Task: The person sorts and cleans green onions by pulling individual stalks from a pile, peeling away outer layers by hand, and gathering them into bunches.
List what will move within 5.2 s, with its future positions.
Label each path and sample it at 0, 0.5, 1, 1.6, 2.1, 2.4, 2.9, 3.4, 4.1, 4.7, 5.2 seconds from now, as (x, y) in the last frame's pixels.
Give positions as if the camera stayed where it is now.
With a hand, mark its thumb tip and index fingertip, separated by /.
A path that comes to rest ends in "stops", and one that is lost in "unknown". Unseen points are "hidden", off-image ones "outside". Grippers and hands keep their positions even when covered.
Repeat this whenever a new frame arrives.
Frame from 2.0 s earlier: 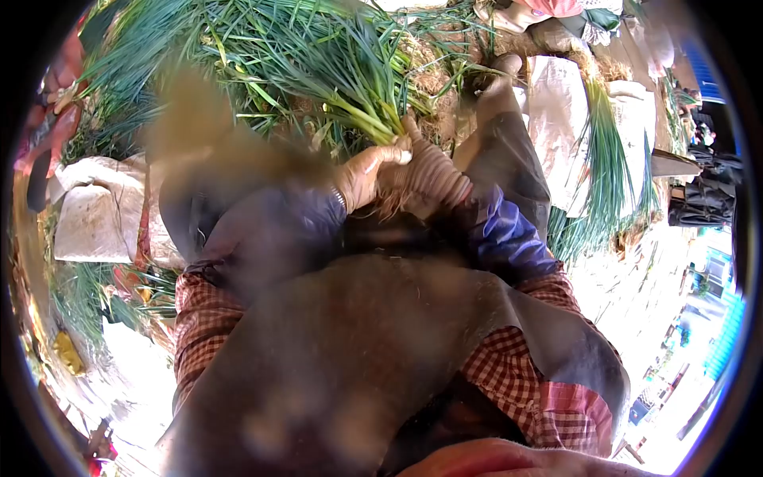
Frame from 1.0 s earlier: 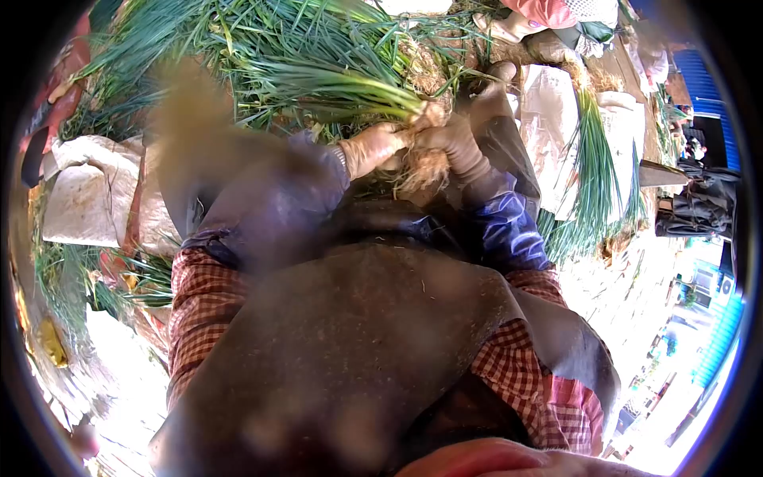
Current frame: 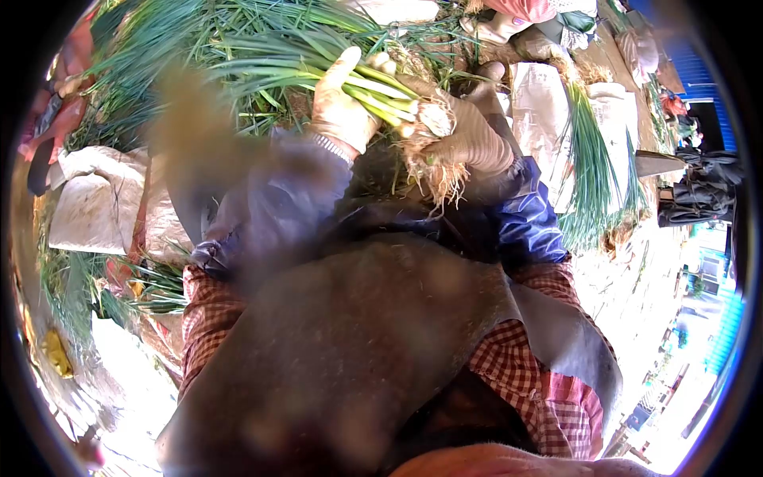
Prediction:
large bunch of green onions: (304, 64) (271, 37) (274, 39) (284, 47) (279, 54) (346, 102) (240, 174) (252, 206) (214, 223) (220, 221) (224, 223)
left hand: (343, 53)/(371, 55) (336, 28)/(345, 20) (336, 35)/(338, 33) (322, 57)/(343, 49) (273, 97)/(305, 87) (310, 194)/(329, 186) (191, 287)/(198, 254) (214, 278)/(222, 246) (174, 341)/(172, 317) (179, 346)/(175, 324) (185, 350)/(179, 328)
right hand: (425, 160)/(404, 87) (447, 123)/(408, 99) (415, 120)/(414, 89) (452, 128)/(424, 101) (457, 152)/(432, 133) (378, 120)/(330, 100) (500, 95)/(493, 91) (329, 117)/(303, 80) (478, 100)/(468, 84) (380, 103)/(367, 91) (397, 143)/(391, 130)

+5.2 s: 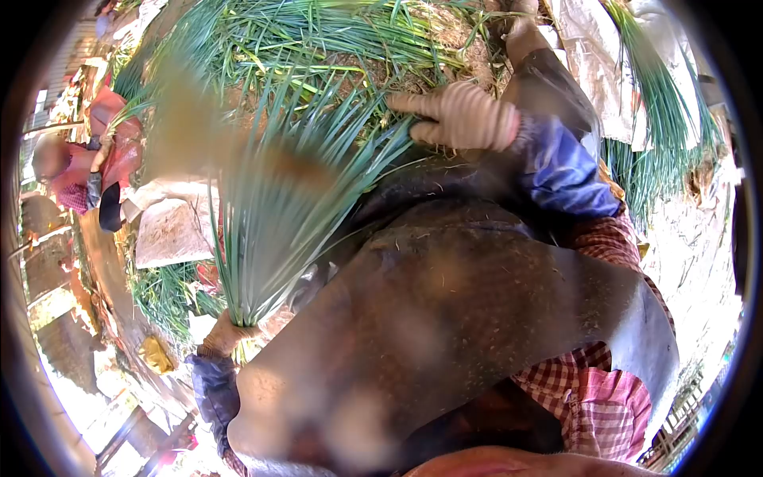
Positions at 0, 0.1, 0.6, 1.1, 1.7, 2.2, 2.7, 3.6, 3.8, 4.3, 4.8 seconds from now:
large bunch of green onions: (286, 215) (286, 216) (280, 234) (290, 226) (295, 221) (302, 217) (302, 232) (295, 259) (291, 262) (224, 277) (258, 290)
left hand: (262, 330)/(257, 313) (262, 331)/(257, 314) (271, 341)/(268, 315) (272, 341)/(269, 328) (250, 333)/(245, 317) (250, 325)/(249, 303) (243, 348)/(243, 327) (262, 379)/(253, 365) (267, 382)/(257, 372) (247, 398)/(242, 386) (284, 288)/(287, 283)
right hand: (414, 107)/(404, 95) (404, 130)/(402, 122) (398, 169)/(372, 157) (444, 91)/(439, 78) (348, 103)/(333, 96) (383, 67)/(368, 61) (387, 85)/(355, 62) (391, 150)/(391, 141) (464, 53)/(450, 60) (443, 47)/(439, 46) (446, 76)/(442, 73)

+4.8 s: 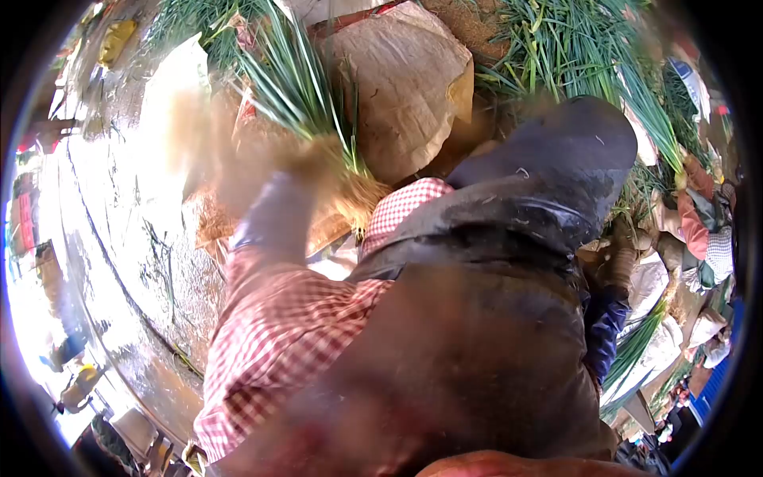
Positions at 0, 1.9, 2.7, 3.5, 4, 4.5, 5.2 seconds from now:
small bunch of green onions: hidden hidden hidden (615, 131) (629, 145) (623, 146) (621, 154)
left hand: (319, 131)/(325, 131) (322, 124)/(322, 115) (644, 180)/(639, 163) (613, 203)/(608, 205) (609, 179)/(607, 178) (612, 183)/(611, 180) (608, 193)/(608, 186)
right hand: (620, 227)/(617, 220) (569, 216)/(564, 214) (629, 171)/(628, 165) (612, 169)/(613, 168) (628, 179)/(621, 183) (618, 181)/(616, 177) (621, 185)/(618, 180)

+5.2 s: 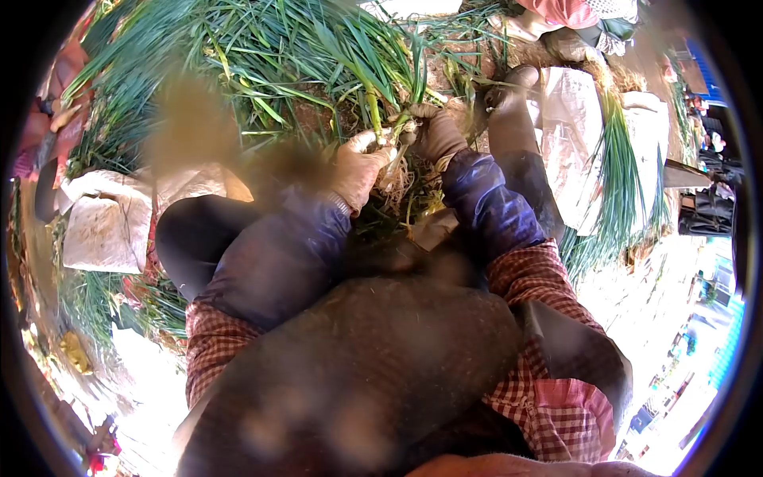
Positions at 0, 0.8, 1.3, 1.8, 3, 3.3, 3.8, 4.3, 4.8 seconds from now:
small bunch of green onions: (372, 86) (361, 93) (361, 96) (368, 87) (369, 42) (325, 87) (379, 93) (353, 94) (377, 96)
left hand: (394, 150)/(393, 137) (376, 150)/(370, 143) (383, 152)/(377, 145) (390, 162)/(380, 154) (382, 157)/(388, 136) (356, 158)/(360, 144) (387, 157)/(393, 143) (381, 150)/(384, 140) (378, 153)/(374, 143)
right hand: (413, 106)/(406, 104) (393, 170)/(382, 165) (405, 147)/(407, 155) (397, 107)/(395, 111) (357, 102)/(356, 104) (384, 189)/(371, 185) (378, 109)/(376, 121) (363, 130)/(387, 134) (382, 173)/(376, 166)

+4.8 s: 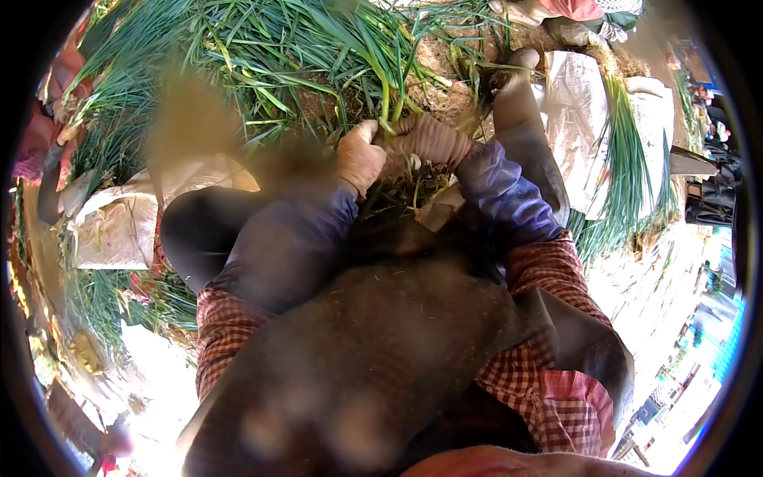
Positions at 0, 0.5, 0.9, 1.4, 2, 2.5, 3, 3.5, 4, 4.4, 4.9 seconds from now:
small bunch of green onions: (381, 79) (363, 75) (356, 76) (364, 74) (357, 72) (360, 70) (345, 75) (306, 73) (315, 79) (305, 75) (349, 68)
left hand: (384, 135)/(380, 126) (386, 133)/(387, 125) (380, 132)/(375, 127) (383, 138)/(376, 133) (367, 120)/(372, 114) (376, 119)/(386, 110) (363, 123)/(368, 117) (337, 103)/(349, 97) (345, 107)/(356, 101) (335, 105)/(347, 98) (380, 124)/(383, 115)
right hand: (389, 155)/(383, 148) (392, 106)/(390, 115) (371, 103)/(377, 106) (374, 106)/(380, 117) (378, 109)/(380, 110) (400, 98)/(399, 95) (376, 95)/(377, 100) (421, 139)/(426, 133) (411, 96)/(419, 94) (424, 75)/(425, 70) (378, 90)/(369, 87)

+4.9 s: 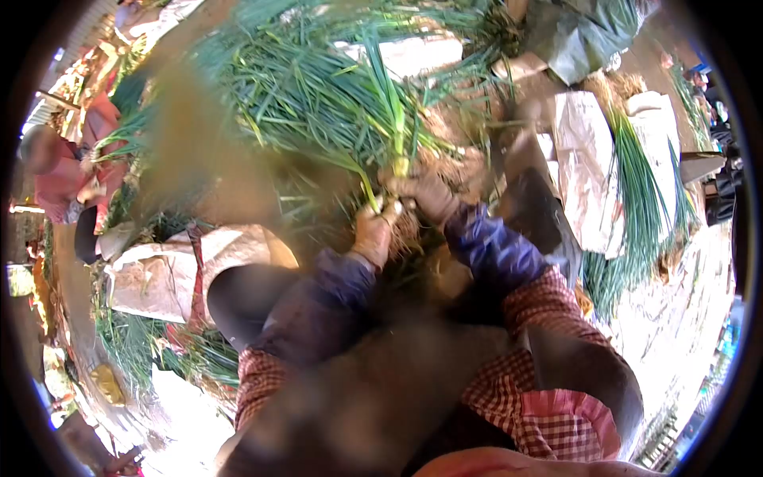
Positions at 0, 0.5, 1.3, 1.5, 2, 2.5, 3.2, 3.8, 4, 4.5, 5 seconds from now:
left hand: (399, 203)/(401, 195) (395, 200)/(399, 193) (393, 205)/(392, 203) (393, 204)/(389, 203) (400, 214)/(390, 207) (387, 203)/(390, 201) (391, 206)/(385, 204) (384, 199)/(381, 195) (395, 202)/(393, 197) (399, 200)/(399, 189) (398, 207)/(396, 185)
right hand: (394, 175)/(386, 171) (405, 158)/(397, 162) (416, 223)/(417, 218) (410, 210)/(409, 205) (399, 185)/(406, 189) (391, 222)/(393, 224) (381, 145)/(387, 143) (444, 134)/(438, 141) (398, 183)/(393, 184) (393, 180)/(391, 180) (397, 193)/(397, 190)

